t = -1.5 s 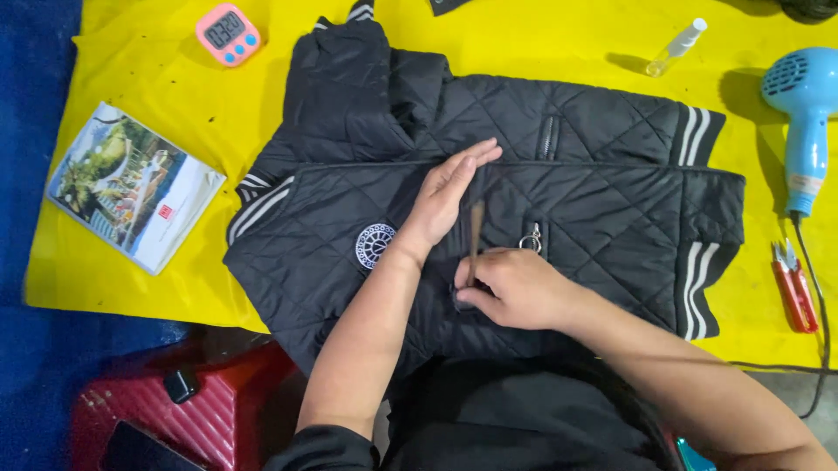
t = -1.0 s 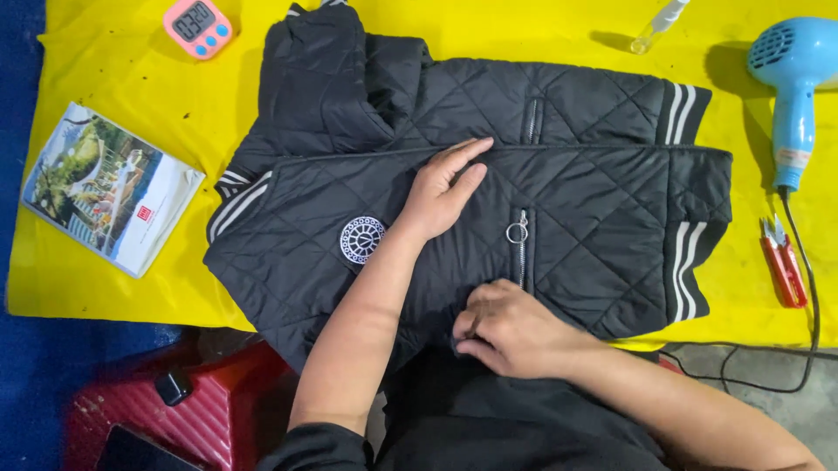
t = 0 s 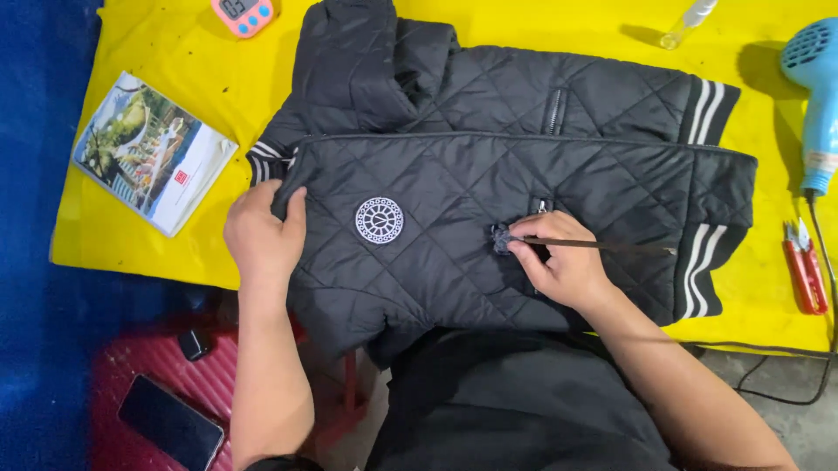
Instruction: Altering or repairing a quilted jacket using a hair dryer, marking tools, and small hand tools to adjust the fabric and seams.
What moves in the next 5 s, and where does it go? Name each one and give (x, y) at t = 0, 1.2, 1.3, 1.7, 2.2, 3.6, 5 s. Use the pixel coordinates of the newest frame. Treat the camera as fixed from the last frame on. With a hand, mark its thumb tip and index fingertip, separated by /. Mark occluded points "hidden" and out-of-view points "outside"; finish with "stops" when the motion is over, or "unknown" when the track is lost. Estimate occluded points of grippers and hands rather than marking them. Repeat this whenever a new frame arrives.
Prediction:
wooden stick with dark cloth swab: (579, 243) (569, 287) (554, 279) (617, 251) (638, 225) (623, 226) (586, 256)
black quilted jacket: (482, 178) (496, 159) stops
left hand: (303, 189)/(283, 184) (511, 191)/(516, 155) (513, 192)/(516, 155) (514, 194)/(516, 156) (513, 193)/(516, 154) (512, 194)/(517, 153) (550, 227)/(564, 185)
right hand: (511, 241)/(511, 234) (515, 284)/(520, 279) (515, 292)/(526, 293) (557, 266)/(564, 261) (570, 242)/(574, 234) (563, 273)/(562, 260) (563, 294)/(572, 288)

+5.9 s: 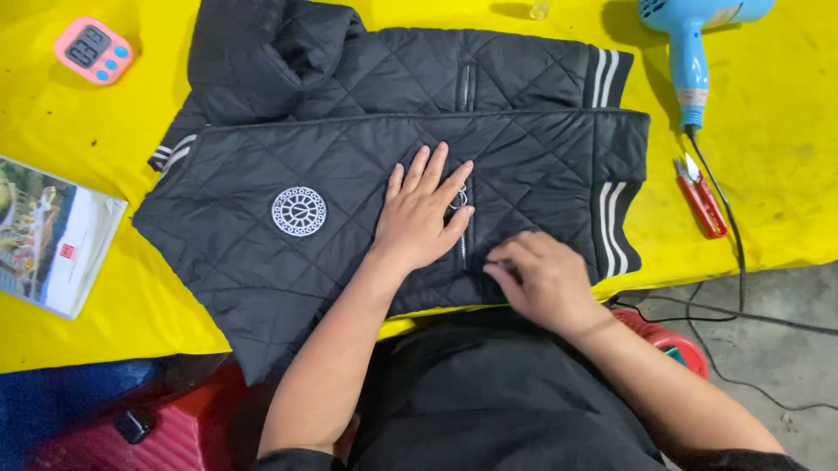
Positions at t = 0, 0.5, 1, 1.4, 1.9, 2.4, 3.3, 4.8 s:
wooden stick with dark cloth swab: (505, 266) (508, 234) (532, 190) (593, 139) (652, 95) (780, 23) (722, 72) (722, 72)
blue hair dryer: (687, 21) (687, 21) (687, 21) (687, 21) (687, 21) (687, 21) (692, 25) (510, 231)
left hand: (468, 210)/(470, 165) (469, 207)/(468, 162) (466, 208)/(468, 163) (468, 210)/(468, 163) (468, 207)/(468, 165) (468, 207)/(466, 163) (465, 208)/(465, 163) (357, 129)/(384, 113)
right hand: (490, 267)/(491, 259) (486, 242)/(496, 240) (500, 212)/(505, 201) (566, 172)/(577, 161) (583, 140)/(604, 130) (628, 102)/(649, 81) (669, 82)/(702, 94) (561, 295)/(536, 276)

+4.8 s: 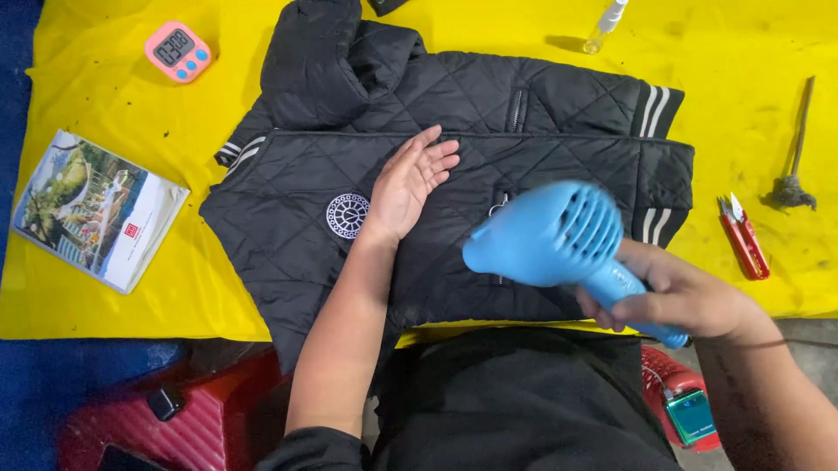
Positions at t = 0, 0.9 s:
right hand: (612, 316)/(584, 296) (596, 310)/(588, 293)

